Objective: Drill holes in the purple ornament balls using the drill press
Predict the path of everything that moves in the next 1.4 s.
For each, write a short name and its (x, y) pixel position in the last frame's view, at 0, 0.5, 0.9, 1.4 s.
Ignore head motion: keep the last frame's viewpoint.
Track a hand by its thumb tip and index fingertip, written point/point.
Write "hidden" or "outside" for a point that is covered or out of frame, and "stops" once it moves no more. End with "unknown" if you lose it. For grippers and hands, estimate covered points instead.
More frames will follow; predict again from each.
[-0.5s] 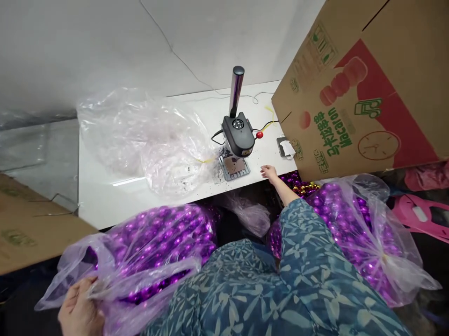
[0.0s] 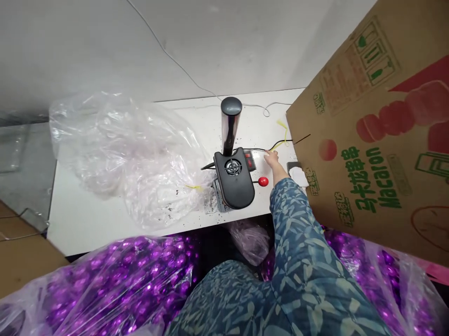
clear plastic bag of purple ornament balls: hidden (107, 315) outside outside
yellow tie strip: (277, 145) (269, 161) (148, 324) (141, 321)
right hand: (262, 153)/(266, 152) (265, 176)/(270, 173) (183, 291)/(191, 280) (158, 299)/(159, 277)

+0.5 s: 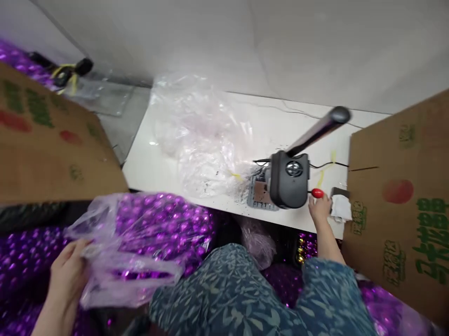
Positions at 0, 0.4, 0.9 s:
clear plastic bag of purple ornament balls: (151, 241) (127, 246) (125, 244)
yellow tie strip: (321, 178) (182, 262) (175, 258)
left hand: (97, 231)/(92, 240) (89, 232)/(91, 242) (85, 216)/(86, 227)
right hand: (305, 191)/(311, 190) (202, 254)/(209, 250) (179, 251)/(184, 234)

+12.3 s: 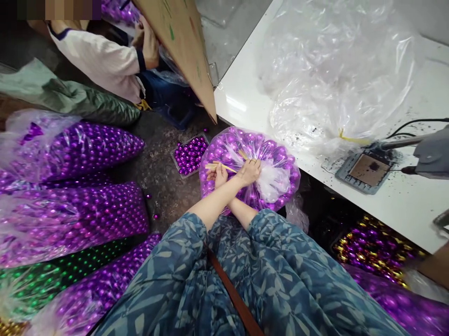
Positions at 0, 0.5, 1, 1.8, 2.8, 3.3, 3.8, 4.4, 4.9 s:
clear plastic bag of purple ornament balls: (250, 170) (247, 169) (243, 171) (245, 171) (242, 169) (240, 170) stops
yellow tie strip: (229, 169) (233, 171) (245, 162) (279, 168) (231, 187) (238, 167) (244, 173) (247, 170) (245, 169)

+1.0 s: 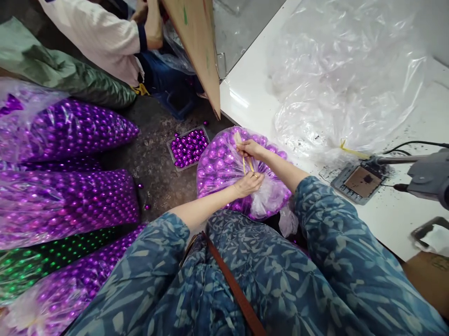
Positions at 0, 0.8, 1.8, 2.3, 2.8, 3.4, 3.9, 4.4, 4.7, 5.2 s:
yellow tie strip: (246, 163) (279, 173) (229, 187) (238, 167) (244, 175) (247, 172) stops
left hand: (258, 182)/(261, 182) (243, 176)/(245, 176) (245, 179)/(242, 182) (244, 179)/(244, 175) (245, 175)/(243, 179) (248, 174)/(244, 174) (243, 175)/(243, 178) (246, 189)/(249, 185) (247, 192)/(253, 188) (250, 191)/(251, 195)
right hand: (234, 144)/(234, 149) (263, 177)/(261, 177) (223, 184)/(225, 178) (235, 171)/(238, 166) (242, 177)/(244, 172) (242, 173)/(243, 169) (245, 177)/(244, 168) unknown

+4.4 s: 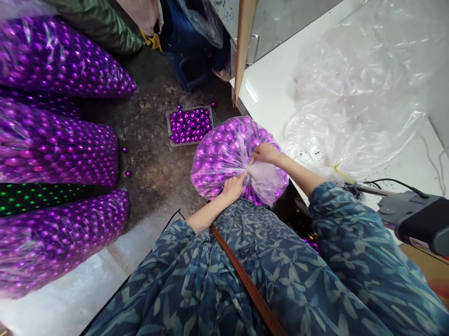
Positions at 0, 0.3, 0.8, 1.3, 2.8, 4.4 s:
left hand: (241, 182)/(245, 179) (242, 185)/(248, 183) (245, 185)/(246, 188) (247, 162)/(245, 161) (245, 173)/(248, 175) (253, 172)/(255, 172)

